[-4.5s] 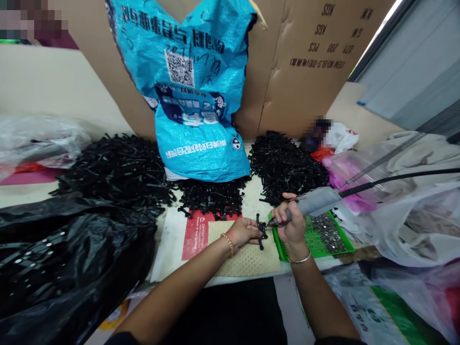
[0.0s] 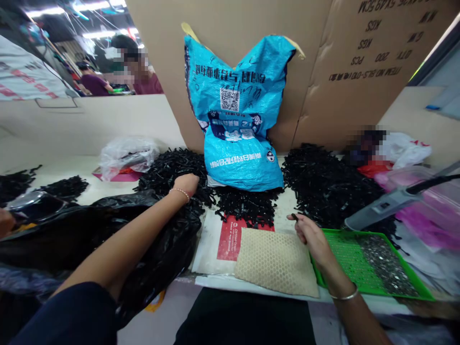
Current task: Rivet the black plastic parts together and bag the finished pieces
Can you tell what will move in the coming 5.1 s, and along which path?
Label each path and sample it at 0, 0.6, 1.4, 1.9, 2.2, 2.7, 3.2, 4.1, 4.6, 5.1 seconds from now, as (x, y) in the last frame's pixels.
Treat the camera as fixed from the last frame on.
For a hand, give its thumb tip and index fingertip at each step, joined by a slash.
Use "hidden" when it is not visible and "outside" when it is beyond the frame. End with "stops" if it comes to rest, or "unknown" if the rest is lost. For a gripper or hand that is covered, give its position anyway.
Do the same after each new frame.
black plastic linkage assembly: (293, 218) (270, 260) (260, 251) (246, 247) (243, 242) (259, 249) (272, 262) (270, 258) (269, 256) (267, 253)
left hand: (196, 183)/(196, 185) (274, 264)/(278, 272) (259, 245)/(263, 256) (244, 239)/(248, 251) (241, 234)/(245, 243) (254, 245)/(260, 247) (273, 261)/(275, 270) (273, 268)/(277, 283) (272, 260)/(274, 273) (270, 257)/(271, 270)
right hand: (298, 220)/(289, 216) (278, 270)/(278, 266) (270, 248)/(264, 234) (252, 204)/(251, 203) (254, 202)/(251, 199) (275, 258)/(263, 247) (275, 260)/(270, 252) (274, 258)/(270, 248) (271, 253)/(271, 246) (270, 248)/(270, 244)

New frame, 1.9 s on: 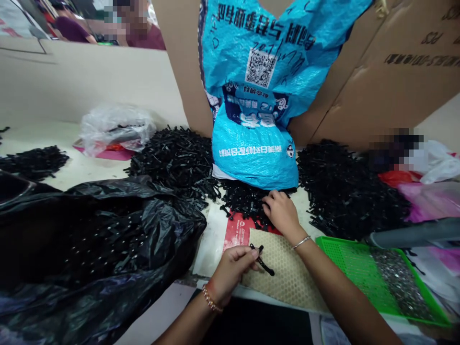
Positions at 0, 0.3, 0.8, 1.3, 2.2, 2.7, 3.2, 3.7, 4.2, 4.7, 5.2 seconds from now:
grey corded electric screwdriver: (424, 234) (424, 234) (424, 234) (424, 234) (424, 234) (424, 234) (424, 234) (424, 234) (424, 234) (424, 234) (454, 269)
black plastic linkage assembly: (261, 259) (259, 254) (281, 267) (294, 283) (294, 280) (290, 275) (286, 270) (285, 269) (278, 267) (294, 272) (317, 268)
left hand: (261, 251)/(261, 262) (258, 245)/(260, 254) (278, 264)/(283, 266) (301, 287)/(299, 294) (303, 298)/(301, 311) (299, 284)/(294, 295) (295, 279)/(290, 290) (292, 277)/(286, 289) (283, 266)/(269, 250) (296, 268)/(286, 270) (331, 266)/(315, 263)
right hand: (264, 204)/(262, 203) (273, 206)/(269, 202) (296, 276)/(287, 266) (298, 281)/(289, 267) (299, 280)/(291, 264) (293, 271)/(290, 260) (291, 264)/(287, 257) (289, 264)/(286, 252) (286, 267)/(284, 260) (348, 294)/(365, 278) (386, 250)/(387, 236)

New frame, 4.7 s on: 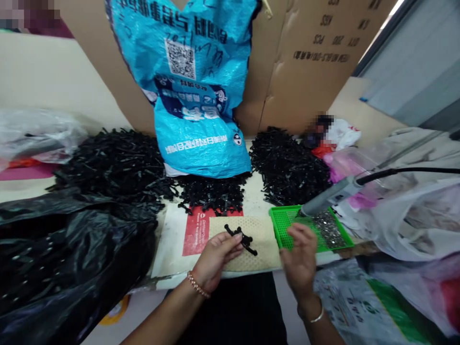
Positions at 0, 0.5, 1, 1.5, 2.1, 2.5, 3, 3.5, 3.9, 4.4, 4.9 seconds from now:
grey corded electric screwdriver: (331, 196) (335, 198) (339, 201) (336, 200) (348, 199) (309, 197) (304, 197) (305, 197) (306, 197) (304, 199) (299, 198)
black plastic linkage assembly: (242, 240) (266, 232) stops
left hand: (242, 236)/(237, 241) (275, 227)/(265, 229) (276, 230)/(264, 231) (275, 230)/(265, 231) (277, 231)/(266, 232) (276, 232)/(266, 231) (276, 231)/(265, 232) (276, 232)/(265, 232) (277, 232)/(265, 232) (274, 233)/(265, 232) (272, 234)/(264, 232)
right hand: (281, 243)/(290, 226) (305, 202)/(307, 192) (311, 207)/(308, 206) (309, 208)/(305, 206) (336, 206)/(323, 199) (303, 203)/(293, 201) (300, 204)/(291, 201) (300, 205)/(292, 202) (301, 205)/(293, 202) (299, 207)/(291, 204) (289, 208)/(285, 205)

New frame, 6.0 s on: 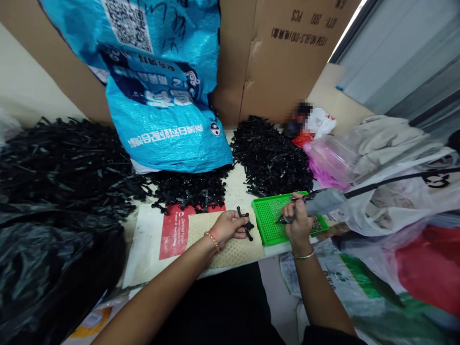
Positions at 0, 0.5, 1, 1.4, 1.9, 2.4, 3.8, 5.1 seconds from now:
grey corded electric screwdriver: (316, 204) (313, 203) (312, 202) (312, 202) (331, 204) (299, 205) (279, 204) (311, 203)
right hand: (300, 199)/(296, 195) (294, 199)/(292, 197) (292, 198)/(290, 196) (292, 198)/(290, 196) (311, 200)/(302, 194) (280, 204)/(273, 200) (260, 215)/(253, 208) (291, 200)/(290, 197)

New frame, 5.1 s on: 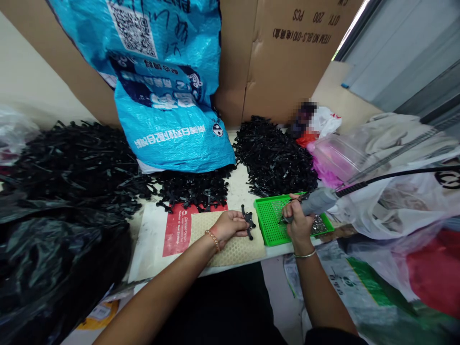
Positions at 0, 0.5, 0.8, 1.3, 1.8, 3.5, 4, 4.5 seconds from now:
grey corded electric screwdriver: (313, 203) (311, 202) (312, 201) (328, 204) (281, 196) (268, 193) (278, 189) (291, 184)
left hand: (254, 225)/(249, 220) (252, 226)/(249, 219) (254, 226)/(249, 220) (254, 226)/(251, 220) (253, 227)/(252, 219) (255, 226)/(251, 222) (261, 227)/(254, 218) (18, 280)/outside
right hand: (292, 200)/(291, 197) (291, 200)/(290, 198) (292, 200)/(291, 198) (314, 199)/(307, 190) (273, 195)/(268, 192) (252, 202)/(252, 201) unknown

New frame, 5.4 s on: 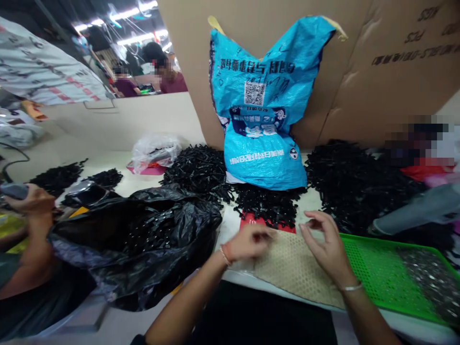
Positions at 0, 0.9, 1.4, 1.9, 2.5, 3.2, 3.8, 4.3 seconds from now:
black plastic linkage assembly: hidden hidden hidden (274, 223) (293, 243) (302, 247) (304, 247) (299, 247)
left hand: (270, 246)/(278, 235) (222, 196)/(224, 191) (215, 192)/(217, 187) (262, 210)/(265, 205) (295, 248)/(295, 244) (303, 246)/(300, 255) (305, 248)/(300, 258) (300, 249)/(296, 258)
right hand: (301, 226)/(303, 212) (326, 202)/(323, 200) (333, 197)/(328, 190) (291, 243)/(291, 230) (298, 241)/(295, 235) (302, 258)/(304, 252) (306, 261)/(308, 257) (304, 262)/(301, 253)

